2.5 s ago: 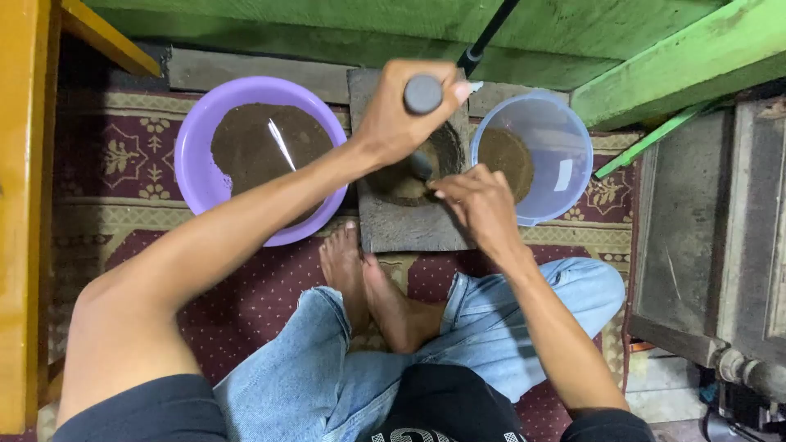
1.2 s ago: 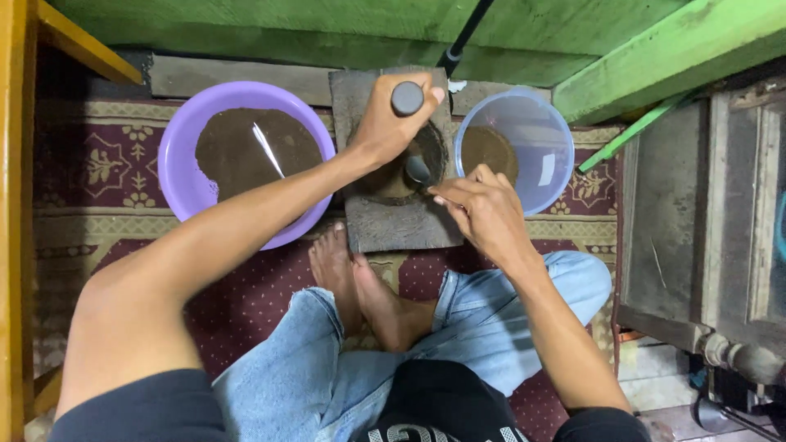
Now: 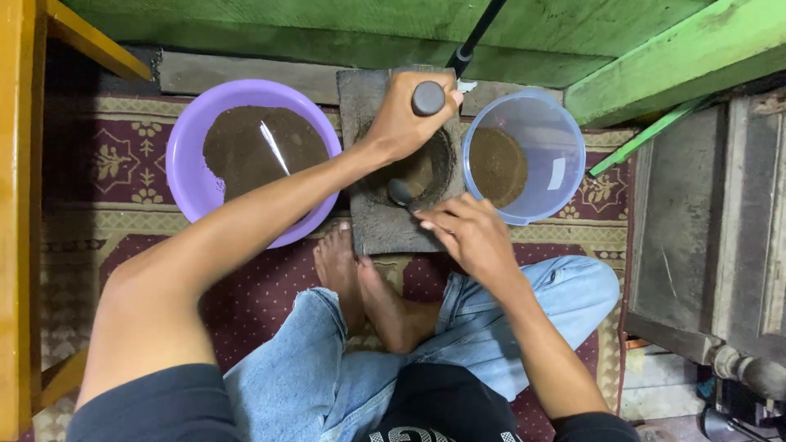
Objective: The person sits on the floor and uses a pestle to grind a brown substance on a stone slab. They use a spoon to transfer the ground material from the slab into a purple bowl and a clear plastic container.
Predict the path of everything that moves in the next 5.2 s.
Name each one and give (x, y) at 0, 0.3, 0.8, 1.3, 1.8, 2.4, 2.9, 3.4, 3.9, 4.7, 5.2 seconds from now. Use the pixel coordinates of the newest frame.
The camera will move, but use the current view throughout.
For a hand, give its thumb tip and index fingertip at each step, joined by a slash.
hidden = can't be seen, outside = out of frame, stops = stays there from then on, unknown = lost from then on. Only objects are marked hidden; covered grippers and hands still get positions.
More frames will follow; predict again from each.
dark cylindrical pestle: (425, 104) (412, 92) (406, 117) (414, 134) (443, 161) (412, 126) (436, 101) (469, 98) (464, 106) (410, 149) (368, 149)
metal spoon: (409, 204) (417, 181) (416, 169) (435, 172) (431, 172) (425, 172) (415, 182) (407, 191) (404, 187) (433, 180) (426, 164)
left hand: (462, 91)/(426, 112) (455, 80)/(416, 105) (440, 104)/(414, 131) (448, 128)/(425, 155) (479, 154)/(448, 174) (444, 122)/(438, 137) (473, 88)/(435, 110) (506, 90)/(472, 110) (497, 104)/(466, 121) (442, 138)/(416, 161) (412, 124)/(383, 166)
right hand: (422, 228)/(416, 212) (421, 203)/(418, 191) (429, 190)/(427, 191) (446, 180)/(437, 175) (479, 154)/(463, 146) (429, 187)/(428, 171) (426, 205)/(419, 191) (414, 212)/(409, 204) (411, 210)/(405, 204) (447, 201)/(439, 193) (438, 177)/(435, 173)

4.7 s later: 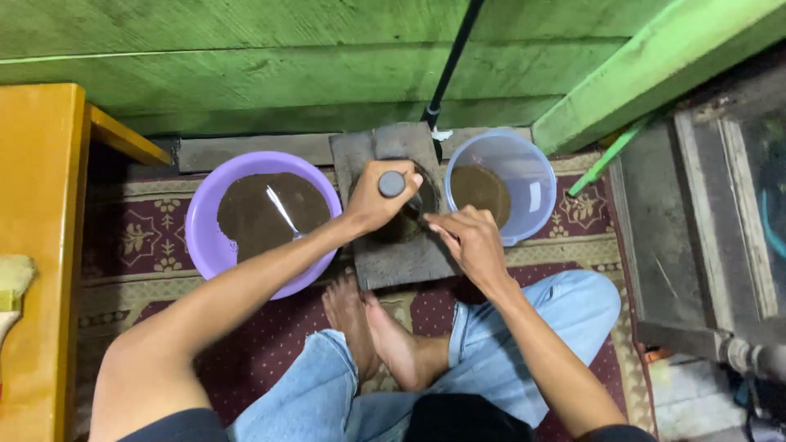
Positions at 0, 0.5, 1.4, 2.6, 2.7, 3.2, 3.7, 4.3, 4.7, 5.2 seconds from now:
dark cylindrical pestle: (392, 187) (355, 189) (351, 190) (373, 153) (370, 154) (353, 198) (374, 204) (393, 175) (410, 173) (376, 172)
metal spoon: (419, 214) (411, 201) (406, 213) (382, 229) (389, 229) (402, 208) (413, 191) (413, 227) stops
left hand: (418, 175)/(399, 196) (389, 164)/(370, 201) (373, 161)/(369, 201) (403, 133)/(383, 163) (403, 136)/(384, 163) (375, 168)/(369, 208) (399, 177)/(389, 215) (419, 154)/(405, 184) (439, 152)/(418, 180) (402, 145)/(379, 181)
right hand: (434, 230)/(425, 224) (423, 211)/(420, 207) (421, 227)/(414, 225) (396, 242)/(399, 246) (406, 241)/(408, 241) (416, 223)/(414, 227) (429, 199)/(425, 200) (430, 236)/(425, 234) (415, 249)/(411, 249) (422, 241)/(415, 240)

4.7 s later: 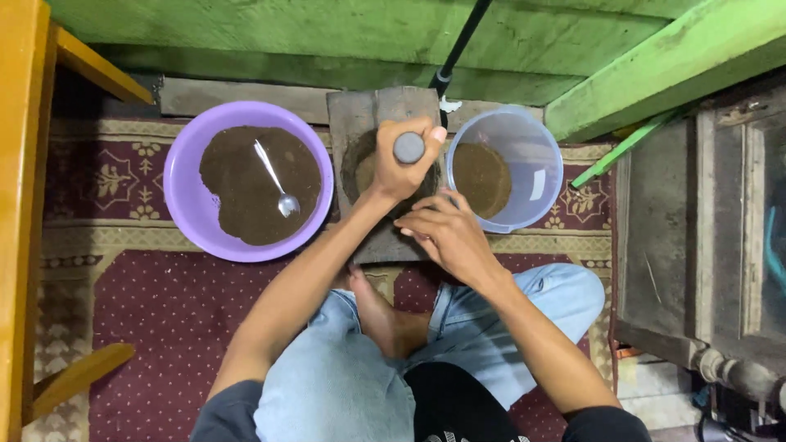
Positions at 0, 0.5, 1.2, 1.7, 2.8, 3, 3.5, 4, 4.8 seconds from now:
dark cylindrical pestle: (409, 150) (371, 145) (340, 170) (349, 189) (361, 125) (354, 122) (364, 158) (362, 189) (366, 129)
metal spoon: (404, 207) (401, 207) (395, 158) (417, 165) (404, 204) (407, 184) (407, 164) (413, 165) (384, 211)
left hand: (444, 130)/(417, 158) (403, 118)/(374, 155) (369, 143)/(354, 178) (385, 166)/(366, 204) (392, 100)/(372, 138) (385, 100)/(368, 137) (392, 135)/(371, 163) (387, 165)/(370, 197) (392, 108)/(381, 137)
right hand: (406, 231)/(402, 230) (415, 222)/(408, 220) (408, 183)/(401, 178) (435, 195)/(426, 188) (420, 221)/(410, 216) (415, 206)/(409, 205) (417, 183)/(408, 177) (430, 187)/(418, 180) (395, 227)/(391, 233)

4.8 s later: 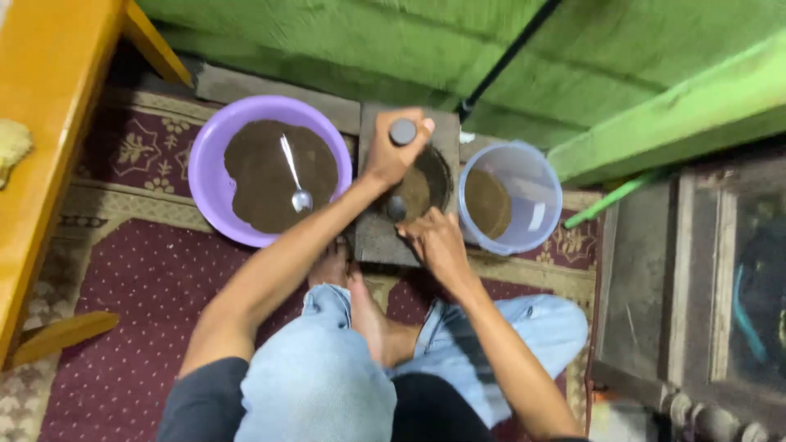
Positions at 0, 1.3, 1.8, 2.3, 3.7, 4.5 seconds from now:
dark cylindrical pestle: (402, 135) (403, 146) (409, 162) (399, 148) (401, 153) (388, 172)
metal spoon: (398, 216) (418, 208) (426, 202) (417, 198) (428, 185) (415, 194)
left hand: (429, 121)/(414, 144) (436, 130)/(408, 156) (443, 147)/(415, 172) (434, 134)/(404, 161) (429, 135)/(405, 163) (425, 160)/(397, 184)
right hand: (406, 233)/(401, 237) (429, 222)/(425, 226) (442, 214)/(435, 214) (434, 219)/(434, 221) (437, 208)/(431, 206) (426, 206)/(419, 212)

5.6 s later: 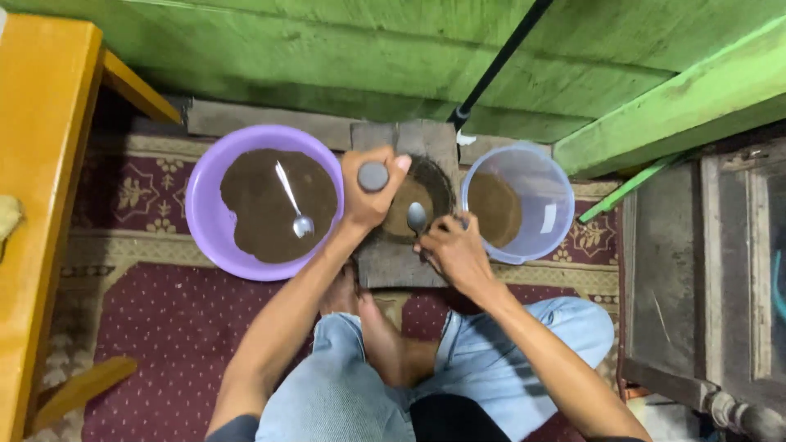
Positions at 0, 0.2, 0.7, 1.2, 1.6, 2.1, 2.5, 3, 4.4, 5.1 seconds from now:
dark cylindrical pestle: (373, 178) (383, 163) (417, 167) (410, 179) (385, 182) (401, 205) (410, 195) (391, 194) (435, 206) (437, 180)
metal spoon: (418, 227) (429, 221) (401, 243) (415, 236) (412, 213) (423, 210) (433, 206) (424, 212) (370, 197) (368, 223)
left hand: (407, 154)/(380, 190) (413, 139)/(391, 171) (457, 148)/(427, 176) (443, 158)/(412, 186) (415, 161)/(394, 192) (431, 185)/(407, 215) (438, 179)/(419, 206) (418, 171)/(401, 205) (364, 188)/(377, 173) (359, 206)/(363, 211)
right hand: (426, 248)/(427, 251) (430, 235)/(428, 236) (414, 256)/(405, 257) (428, 254)/(417, 253) (423, 226)/(422, 232) (437, 234)/(432, 231) (442, 215)/(434, 209) (434, 216)/(428, 212) (460, 160)/(458, 189) (437, 135)/(441, 164)

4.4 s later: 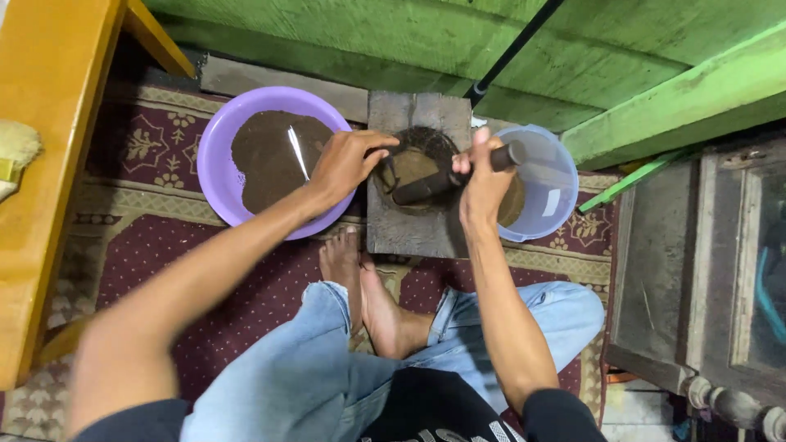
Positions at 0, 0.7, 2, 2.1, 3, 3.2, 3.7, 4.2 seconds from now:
dark cylindrical pestle: (452, 176) (457, 149) (465, 174) (481, 169) (471, 175) (479, 173) (467, 179) (452, 194)
metal spoon: (388, 163) (384, 188) (397, 167) (398, 165) (408, 155) (411, 156) (407, 158) (414, 153)
left hand: (383, 154)/(397, 140) (377, 170)/(380, 176) (388, 139)/(385, 166) (393, 145)/(385, 164) (400, 136)/(397, 150) stops
right hand: (481, 132)/(476, 160) (461, 104)/(462, 133) (470, 137)/(467, 170) (494, 134)/(492, 167) (478, 144)/(474, 172) (496, 139)/(491, 167) (477, 147)/(474, 175) (445, 169)/(447, 201)

